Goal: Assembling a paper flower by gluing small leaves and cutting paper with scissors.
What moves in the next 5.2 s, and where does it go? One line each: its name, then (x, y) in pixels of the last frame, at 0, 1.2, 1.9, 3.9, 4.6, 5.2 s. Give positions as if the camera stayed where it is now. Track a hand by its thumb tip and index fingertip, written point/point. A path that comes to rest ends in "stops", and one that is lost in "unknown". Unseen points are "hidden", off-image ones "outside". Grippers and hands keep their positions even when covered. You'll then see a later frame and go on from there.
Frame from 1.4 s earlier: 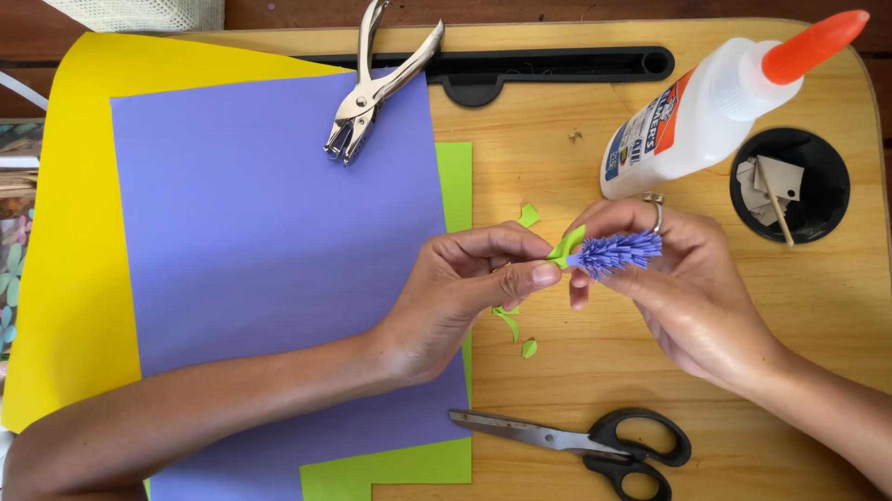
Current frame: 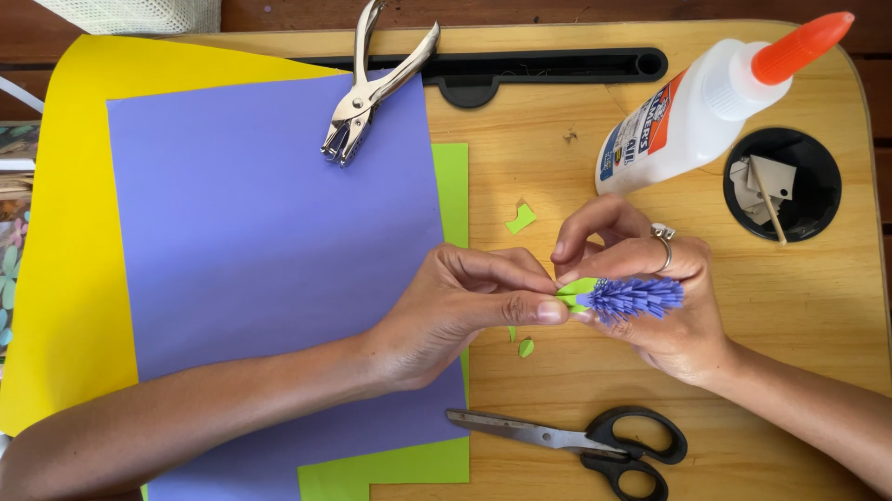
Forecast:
purple paper flower with green stem: (606, 298) (618, 305) (563, 224) (473, 178) (480, 229) (481, 240)
small green paper leaf: (577, 291) (594, 322) (601, 223) (518, 222) (542, 277) (548, 292)
Elmer's glue bottle with orange tip: (693, 118) (693, 118) (693, 118) (807, 137) (766, 330) (776, 328)
left hand: (554, 315)/(558, 299) (567, 342)/(583, 334) (521, 260)/(529, 255) (504, 226)/(506, 235) (529, 275)/(533, 290) (536, 290)/(532, 305)
right hand: (583, 316)/(578, 282) (602, 339)/(578, 323) (619, 238)/(610, 224) (864, 198)/(802, 232) (850, 326)/(824, 253) (847, 295)/(811, 274)

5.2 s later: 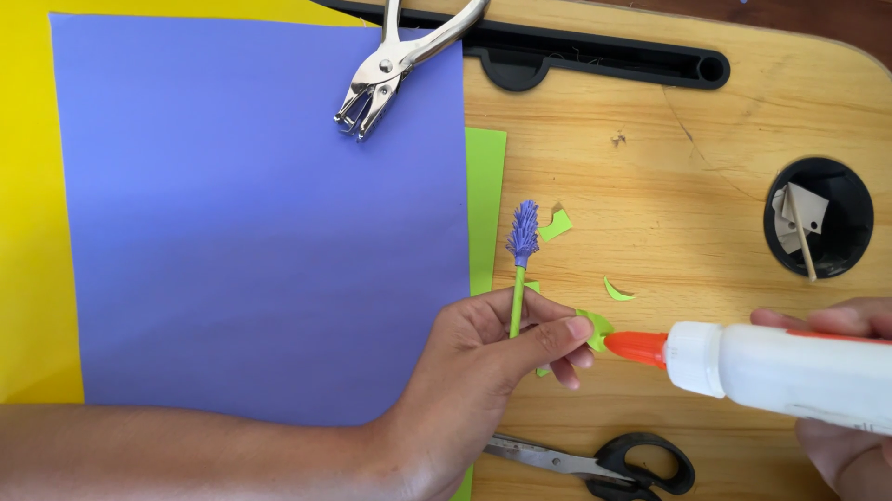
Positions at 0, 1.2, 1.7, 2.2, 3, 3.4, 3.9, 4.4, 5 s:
purple paper flower with green stem: (521, 259) (523, 262) (520, 257) (514, 245) (548, 264) (591, 315) (756, 366) (684, 371) (692, 326)
small green paper leaf: (596, 330) (603, 337) (595, 331) (593, 313) (616, 352) (649, 421) (619, 381) (628, 375) (620, 351)
Elmer's glue bottle with orange tip: (794, 370) (805, 388) (782, 402) (852, 216) (808, 202) (834, 205) stops
left hand: (583, 325)/(575, 342) (587, 333)/(581, 348) (586, 327)/(576, 343) (579, 311)/(573, 320) (603, 349)/(591, 358) (639, 419)/(627, 423) (608, 380)/(611, 388) (621, 377)/(609, 382) (612, 351)/(603, 360)
right hand: (871, 345)/(836, 319) outside/(871, 334) (854, 365)/(780, 350) (878, 251)/(811, 209) (706, 269)/(682, 235) (671, 319)/(654, 195) (800, 352)/(791, 255) (701, 395)/(687, 318) (676, 356)/(685, 302)

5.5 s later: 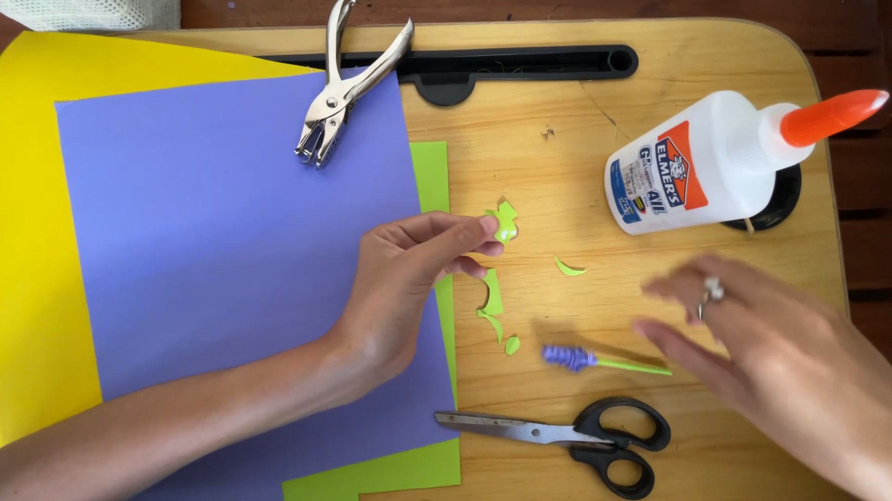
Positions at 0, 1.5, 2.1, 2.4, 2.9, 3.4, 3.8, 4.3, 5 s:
purple paper flower with green stem: (591, 360) (595, 243) (595, 245) (594, 246) (603, 230) (586, 287) (570, 291) (581, 286) (567, 290)
small green paper leaf: (503, 227) (556, 302) (554, 295) (552, 298) (523, 247) (541, 281) (538, 290) (551, 299) (539, 280)
left hand: (491, 227)/(493, 237) (548, 313)/(551, 310) (533, 298)/(539, 310) (524, 302)/(535, 304) (510, 256)/(516, 256) (528, 296)/(528, 304) (533, 306)/(533, 313) (548, 314)/(546, 287) (535, 296)/(541, 291)
right hand: (646, 331)/(649, 294) (581, 292)/(598, 271) (584, 292)/(597, 268) (584, 290)/(601, 264) (587, 290)/(596, 269) (578, 317)/(585, 290) (567, 320)/(578, 291) (579, 321)/(583, 292) (567, 317)/(576, 297)

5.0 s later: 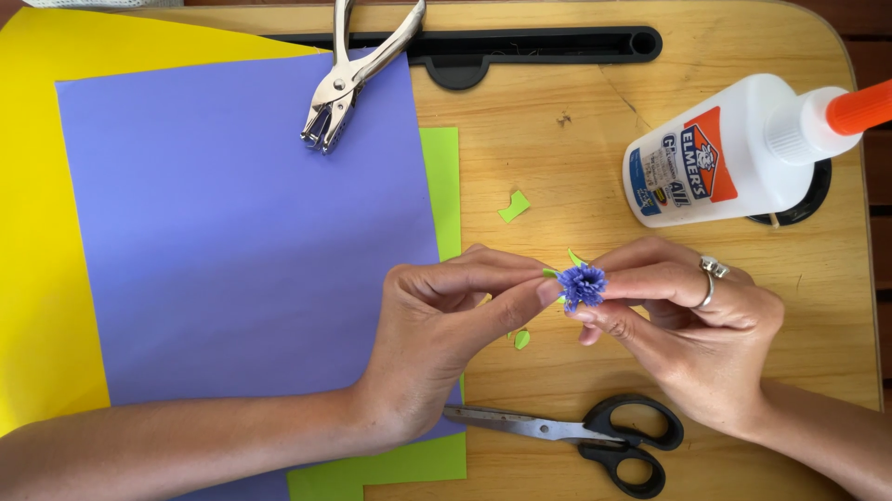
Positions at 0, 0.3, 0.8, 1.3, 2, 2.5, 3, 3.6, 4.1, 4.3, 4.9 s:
purple paper flower with green stem: (581, 287) (582, 291) (582, 297) (582, 305) (591, 322) (575, 275) (629, 484) (632, 466) (629, 462) (629, 449) (634, 406)
small green paper leaf: (553, 277) (555, 285) (559, 305) (553, 306) (558, 319) (555, 296) (589, 446) (593, 432) (595, 429) (593, 418) (596, 376)
left hand: (549, 294)/(555, 289) (558, 308)/(559, 295) (568, 321)/(566, 287) (564, 319)/(569, 301) (561, 336)/(566, 304) (555, 325)/(556, 288) (570, 467)/(573, 455) (567, 436)/(586, 430) (573, 430)/(579, 430) (572, 418)/(586, 417) (571, 389)/(587, 384)
right hand: (581, 316)/(591, 295) (586, 318)/(594, 297) (585, 322)/(603, 305) (584, 319)/(604, 305) (595, 321)/(606, 315) (640, 316)/(624, 294) (600, 397)/(542, 391) (595, 423)/(600, 418) (594, 436)/(602, 423) (595, 426)/(609, 415) (623, 347)/(592, 330)

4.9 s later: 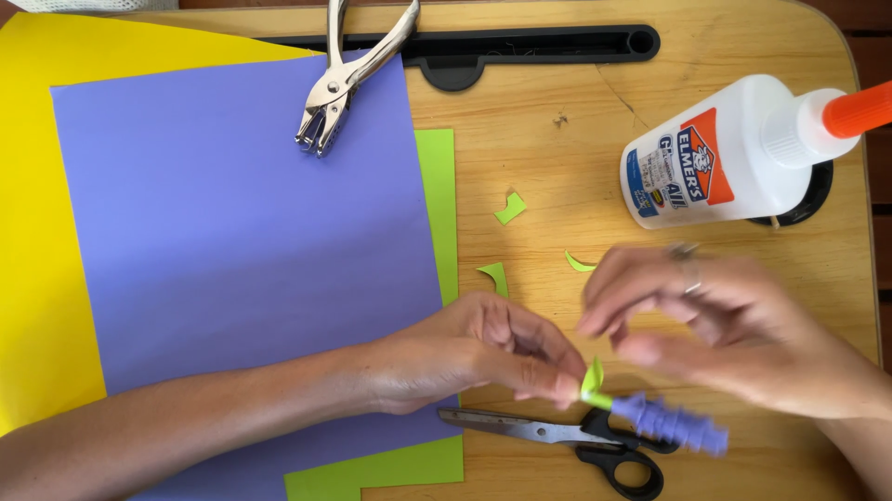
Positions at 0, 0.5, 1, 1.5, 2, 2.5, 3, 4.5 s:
purple paper flower with green stem: (631, 409) (619, 324) (611, 346) (610, 359) (601, 300) (597, 291) (556, 302) (614, 270)
small green paper leaf: (592, 379) (586, 325) (582, 356) (578, 362) (558, 300) (547, 286) hidden (597, 321)
left hand: (568, 392)/(583, 387) (567, 341)/(577, 340) (568, 376)/(570, 371) (569, 391)/(555, 382) (558, 319)/(557, 304) (553, 291)/(534, 280) (531, 311)/(511, 340) (533, 259)/(569, 270)
right hand: (620, 351)/(588, 333) (623, 357)/(627, 309) (604, 374)/(613, 338) (638, 405)/(638, 294) (629, 294)/(601, 265) (624, 302)/(607, 272) (559, 328)/(579, 302) (620, 321)/(611, 315)

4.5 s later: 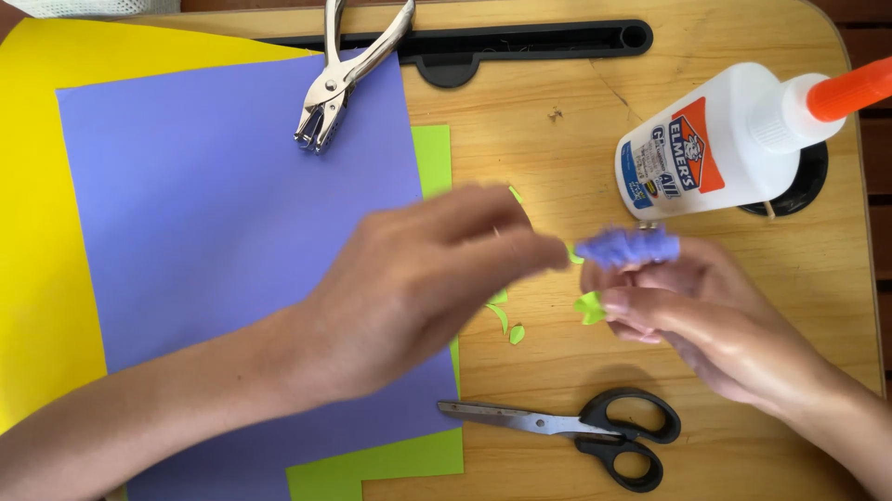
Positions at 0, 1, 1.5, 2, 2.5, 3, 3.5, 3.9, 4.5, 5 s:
purple paper flower with green stem: (599, 250) (578, 218) (570, 241) (594, 303) (521, 205) (511, 218) (581, 290) (583, 323) (500, 319) (514, 321)
small green paper leaf: (590, 308) (581, 295) (582, 298) (565, 323) (554, 290) (559, 284) (797, 371) (549, 321) (538, 320) (529, 319)
left hand: (522, 242)/(556, 252) (517, 266)/(543, 248) (545, 331)/(572, 286) (546, 325)/(522, 341) (537, 283)/(537, 289) (536, 281)/(538, 284) (535, 281)/(467, 332) (543, 327)/(474, 361) (531, 312)/(471, 350) (524, 330)/(460, 346)
right hand: (611, 307)/(603, 301) (590, 288)/(603, 299) (591, 292)/(615, 291) (608, 296)/(573, 314) (566, 313)/(564, 290) (569, 305)/(569, 284) (820, 377)/(803, 331) (601, 334)/(575, 307) (563, 338)/(540, 312) (562, 349)/(551, 323)

